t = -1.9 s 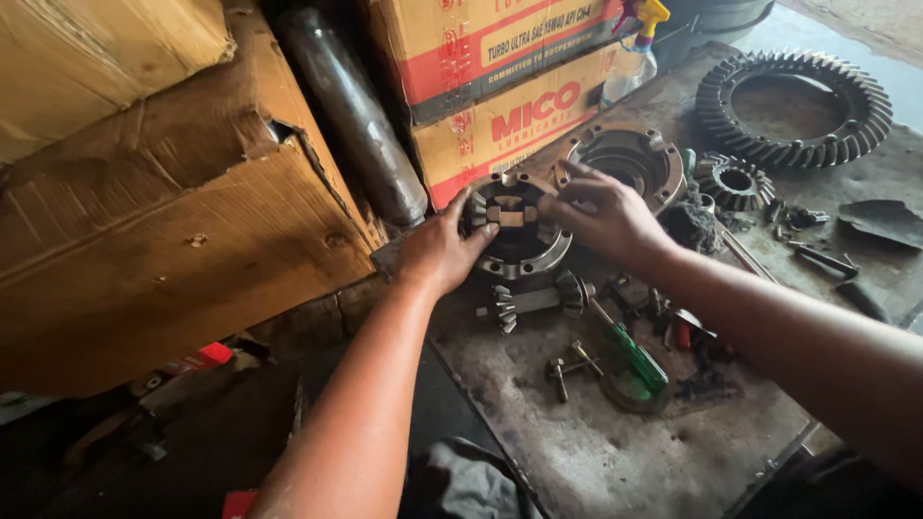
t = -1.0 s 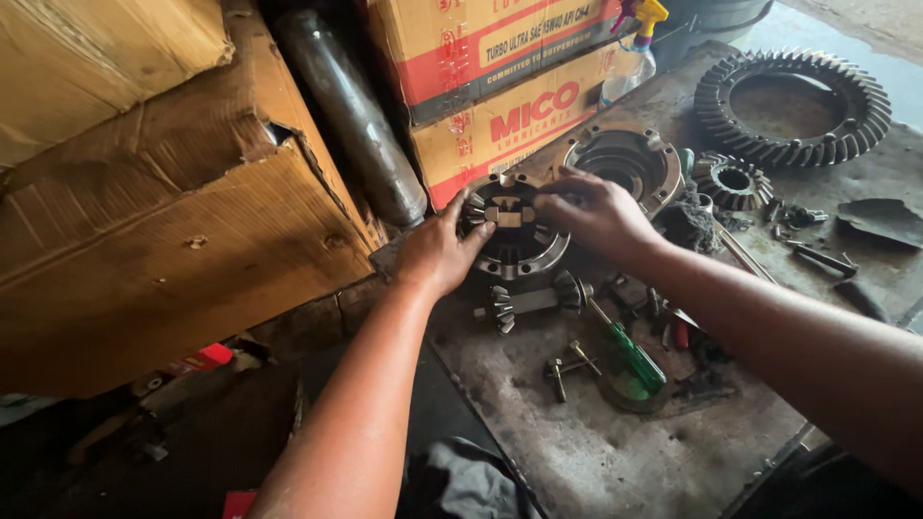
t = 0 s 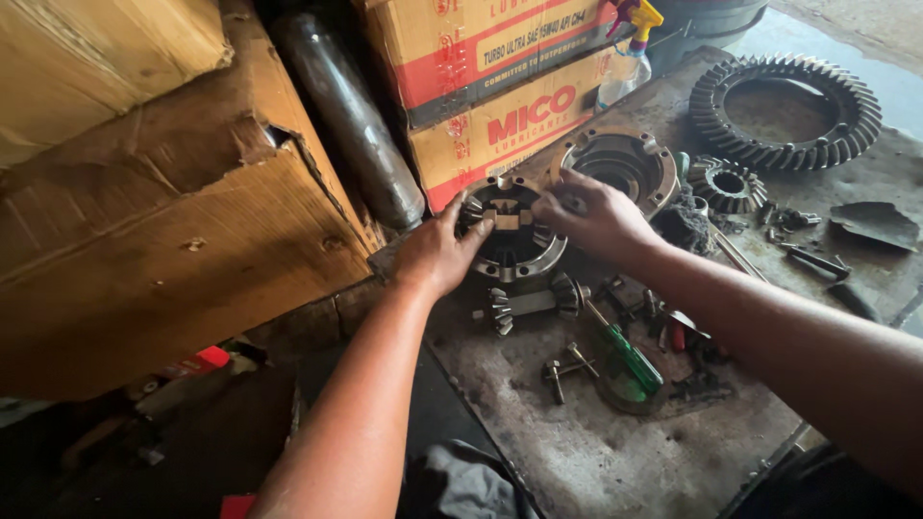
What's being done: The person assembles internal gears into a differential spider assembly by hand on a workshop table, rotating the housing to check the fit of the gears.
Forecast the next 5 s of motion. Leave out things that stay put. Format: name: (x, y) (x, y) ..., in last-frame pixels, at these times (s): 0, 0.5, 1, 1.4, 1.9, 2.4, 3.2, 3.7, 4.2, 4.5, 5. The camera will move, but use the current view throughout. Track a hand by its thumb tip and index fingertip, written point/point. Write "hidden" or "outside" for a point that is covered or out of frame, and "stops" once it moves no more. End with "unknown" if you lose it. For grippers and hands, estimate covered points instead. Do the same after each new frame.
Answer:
right hand: (539, 210)/(553, 187) (544, 206)/(552, 184) (549, 199)/(558, 174) (538, 220)/(544, 206) (544, 206)/(546, 192) (536, 211)/(545, 195) (550, 195)/(545, 199) (542, 203)/(551, 191) (533, 213)/(545, 191) (547, 215)/(545, 207) (551, 205)/(547, 199)

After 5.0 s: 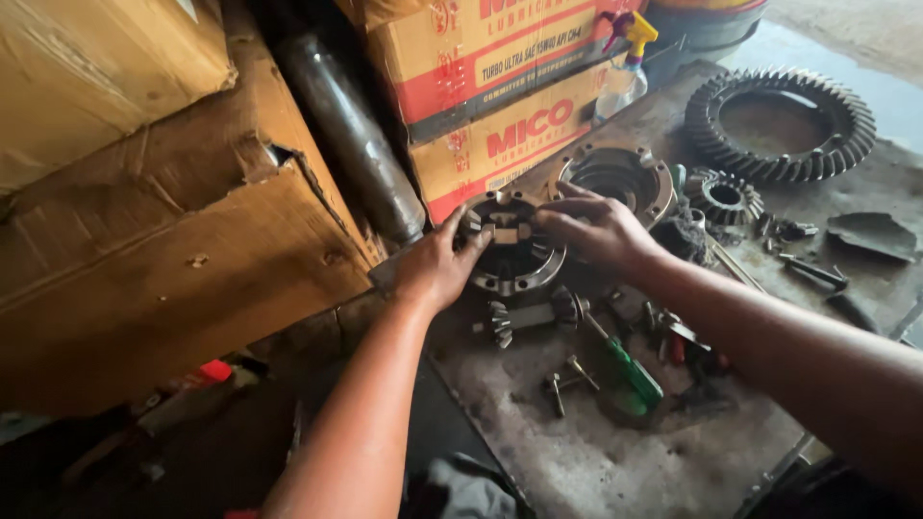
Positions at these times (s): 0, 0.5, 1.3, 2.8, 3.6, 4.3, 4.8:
left hand: (488, 238)/(458, 206) (486, 237)/(457, 203) (486, 242)/(460, 212) (479, 242)/(470, 224) (481, 240)/(476, 224) (482, 263)/(472, 212) (482, 257)/(471, 205)
right hand: (549, 218)/(545, 212) (547, 222)/(548, 213) (538, 245)/(542, 234) (539, 252)/(543, 230) (535, 252)/(537, 205) (538, 269)/(543, 217) (535, 264)/(541, 211)

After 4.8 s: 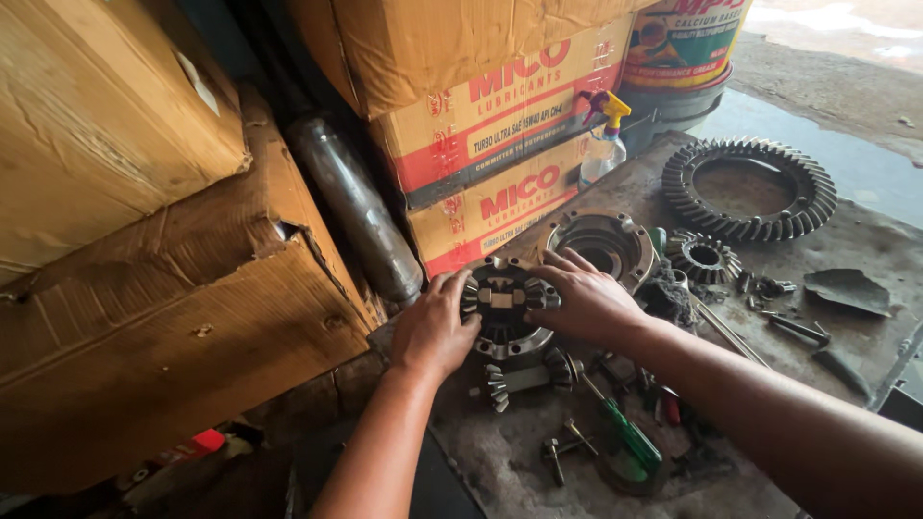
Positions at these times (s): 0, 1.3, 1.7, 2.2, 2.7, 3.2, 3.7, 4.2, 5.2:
left hand: (478, 316)/(466, 265) (487, 294)/(464, 265) (489, 299)/(456, 258) (493, 290)/(442, 255) (496, 276)/(450, 254) (489, 281)/(457, 251) (489, 286)/(464, 261) (488, 297)/(466, 256) (487, 293)/(459, 258)
right hand: (530, 321)/(532, 269) (531, 289)/(541, 273) (528, 310)/(524, 271) (527, 310)/(519, 249) (526, 306)/(529, 257) (519, 295)/(527, 258) (527, 289)/(539, 265) (531, 267)/(542, 248) (531, 284)/(534, 269)

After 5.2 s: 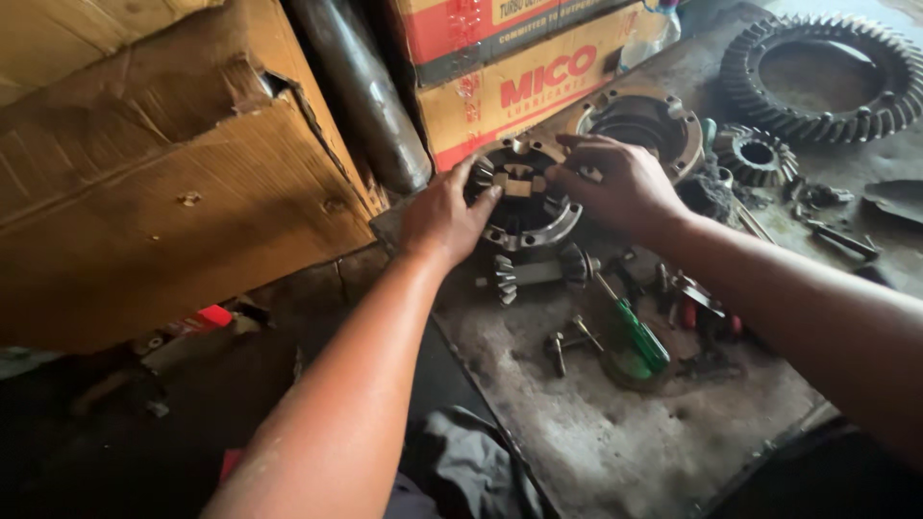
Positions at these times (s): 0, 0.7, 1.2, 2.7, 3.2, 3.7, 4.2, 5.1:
right hand: (549, 177)/(556, 162) (562, 159)/(569, 148) (563, 170)/(556, 157) (546, 204)/(549, 175) (543, 185)/(546, 154) (543, 224)/(531, 180) (545, 179)/(548, 166) (545, 195)/(551, 179)

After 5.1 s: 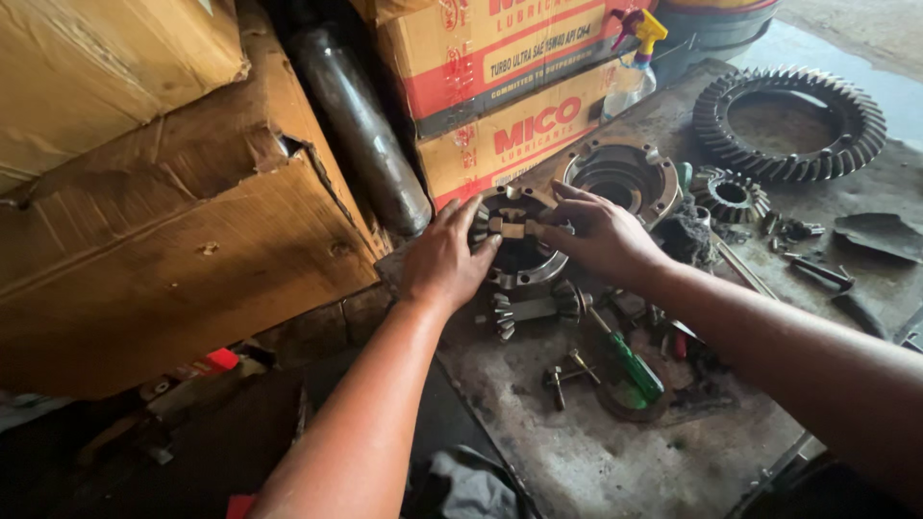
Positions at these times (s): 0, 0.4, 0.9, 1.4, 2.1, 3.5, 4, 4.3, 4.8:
right hand: (541, 238)/(545, 222) (547, 224)/(550, 207) (548, 220)/(552, 200) (549, 209)/(555, 198) (540, 228)/(553, 212) (544, 225)/(555, 191) (545, 248)/(531, 227) (543, 232)/(543, 200) (547, 224)/(548, 212)

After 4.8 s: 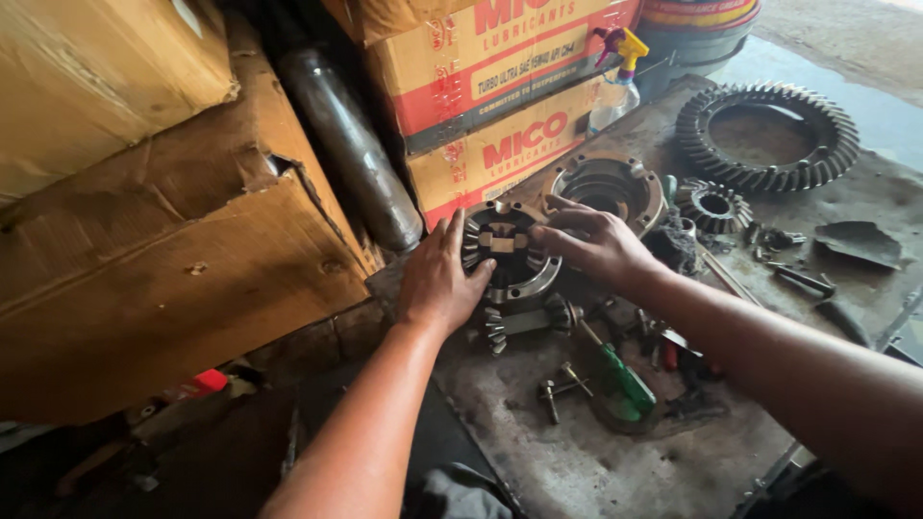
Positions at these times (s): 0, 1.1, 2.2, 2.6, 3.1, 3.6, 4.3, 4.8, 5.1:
right hand: (539, 239)/(540, 227) (533, 242)/(536, 221) (531, 236)/(538, 219) (529, 247)/(539, 231) (538, 232)/(540, 221) (534, 249)/(537, 225) (528, 262)/(530, 242) (535, 239)/(541, 222) (540, 226)/(547, 222)

